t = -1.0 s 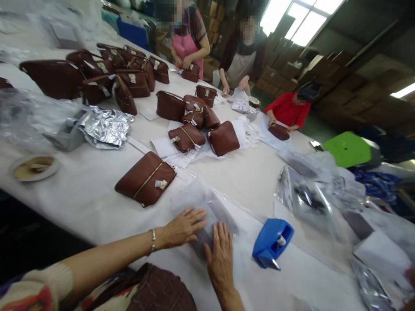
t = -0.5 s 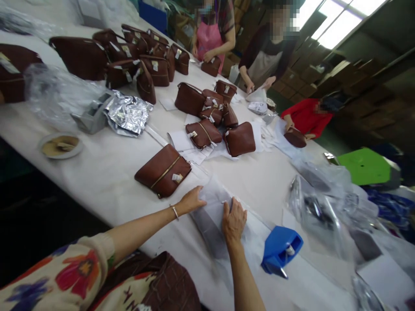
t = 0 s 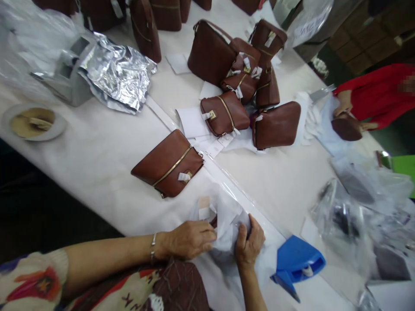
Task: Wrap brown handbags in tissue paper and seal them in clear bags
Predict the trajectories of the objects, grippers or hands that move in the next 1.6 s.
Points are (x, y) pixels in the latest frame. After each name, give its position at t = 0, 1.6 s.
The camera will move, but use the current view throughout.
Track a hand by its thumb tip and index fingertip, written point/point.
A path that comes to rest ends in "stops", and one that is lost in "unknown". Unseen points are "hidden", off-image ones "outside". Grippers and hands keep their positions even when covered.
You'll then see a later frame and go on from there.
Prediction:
brown handbag wrapped in white tissue: (226, 229) (217, 245)
left hand: (211, 244)/(215, 239) (227, 223)/(237, 212)
right hand: (243, 227)/(250, 216) (234, 225)/(239, 220)

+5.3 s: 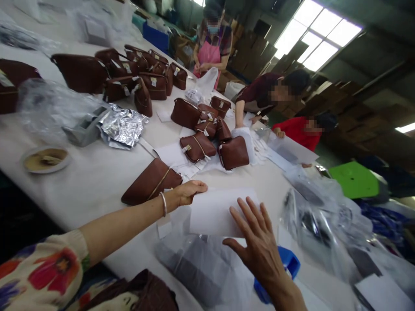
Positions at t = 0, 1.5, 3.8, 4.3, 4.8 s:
brown handbag wrapped in white tissue: (198, 268) (224, 241) hidden (202, 245) (202, 245)
white and brown cardboard insert: (220, 213) (213, 224) hidden hidden hidden
white paper sheet: (172, 156) (172, 156) (167, 151) (161, 146) (175, 152)
left hand: (213, 188)/(206, 189) (208, 237)/(213, 220) (163, 141)/(160, 141) (156, 136)/(154, 133) (159, 140)/(169, 140)
right hand: (228, 232)/(231, 208) (216, 220)/(217, 228) unknown

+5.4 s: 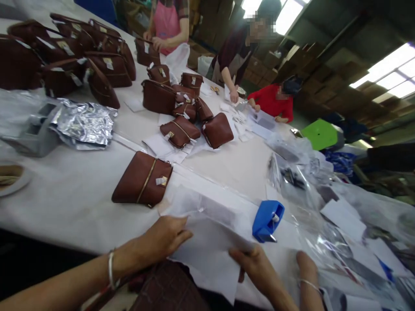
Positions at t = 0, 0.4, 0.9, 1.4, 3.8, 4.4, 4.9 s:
brown handbag wrapped in white tissue: (204, 214) (204, 214) (204, 214) (211, 214) hidden (217, 180) (217, 180)
white paper sheet: (211, 255) (207, 229) (217, 217) (215, 196) hidden hidden (215, 193)
clear plastic bag with printed warning: hidden hidden hidden hidden (278, 168) (233, 161) (234, 162)
left hand: (190, 234)/(195, 231) (192, 213)/(191, 204) (194, 208)/(191, 205) (199, 206)/(193, 200) (223, 177)/(228, 173) (220, 160)/(217, 164) (220, 156)/(220, 162)
right hand: (230, 248)/(230, 259) (230, 228)/(232, 234) (234, 222)/(237, 228) (214, 211)/(214, 200) (266, 168)/(266, 173) (223, 166)/(224, 161) (228, 169)/(226, 172)

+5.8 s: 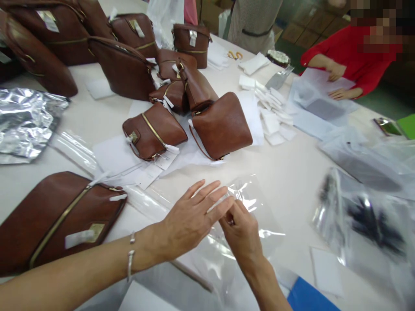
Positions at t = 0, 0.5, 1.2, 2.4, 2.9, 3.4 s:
brown handbag wrapped in white tissue: (169, 285) (169, 285) (169, 285) (169, 285) (186, 272) (180, 310)
white paper sheet: (146, 300) (146, 300) (146, 300) (146, 300) (146, 300) outside
clear plastic bag with printed warning: (243, 220) (219, 195) (223, 197) (209, 242) (213, 232) (214, 244)
left hand: (211, 214)/(227, 201) (183, 199)/(179, 195) (176, 199)/(172, 194) (147, 262)/(143, 273) (142, 275)/(134, 286) (134, 305)/(135, 281)
right hand: (223, 209)/(227, 220) (242, 234)/(246, 238) (249, 243)/(254, 244) (228, 310)/outside unknown

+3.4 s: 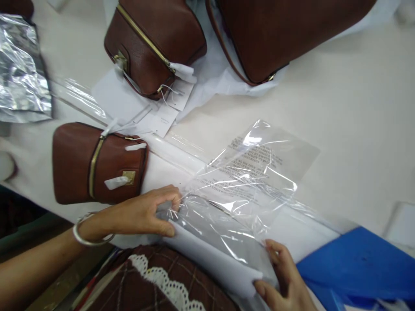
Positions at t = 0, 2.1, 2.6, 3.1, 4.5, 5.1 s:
white paper sheet: (214, 261) (212, 264) (214, 260) (214, 266) outside hidden
clear plastic bag with printed warning: (250, 190) (243, 201) (250, 197) (232, 201) hidden hidden
left hand: (174, 233)/(172, 216) (165, 222)/(172, 218) (172, 211)/(173, 217) (159, 238)/(160, 244) unknown

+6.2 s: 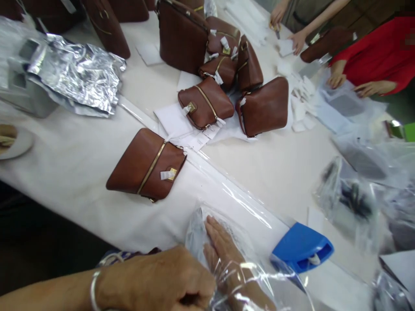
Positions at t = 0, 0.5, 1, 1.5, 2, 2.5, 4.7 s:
brown handbag wrapped in white tissue: (214, 246) (221, 251) (225, 250) (238, 272) (230, 261) (227, 257) (222, 266)
clear plastic bag with printed warning: (230, 263) (230, 256) (234, 259) (243, 268) (242, 252) (237, 248) (242, 255)
right hand: (207, 247)/(204, 224) (195, 250)/(198, 225) (207, 243)/(207, 219) (223, 269)/(217, 241) (244, 230)/(241, 227) (240, 246)/(236, 230) (239, 243)/(243, 255)

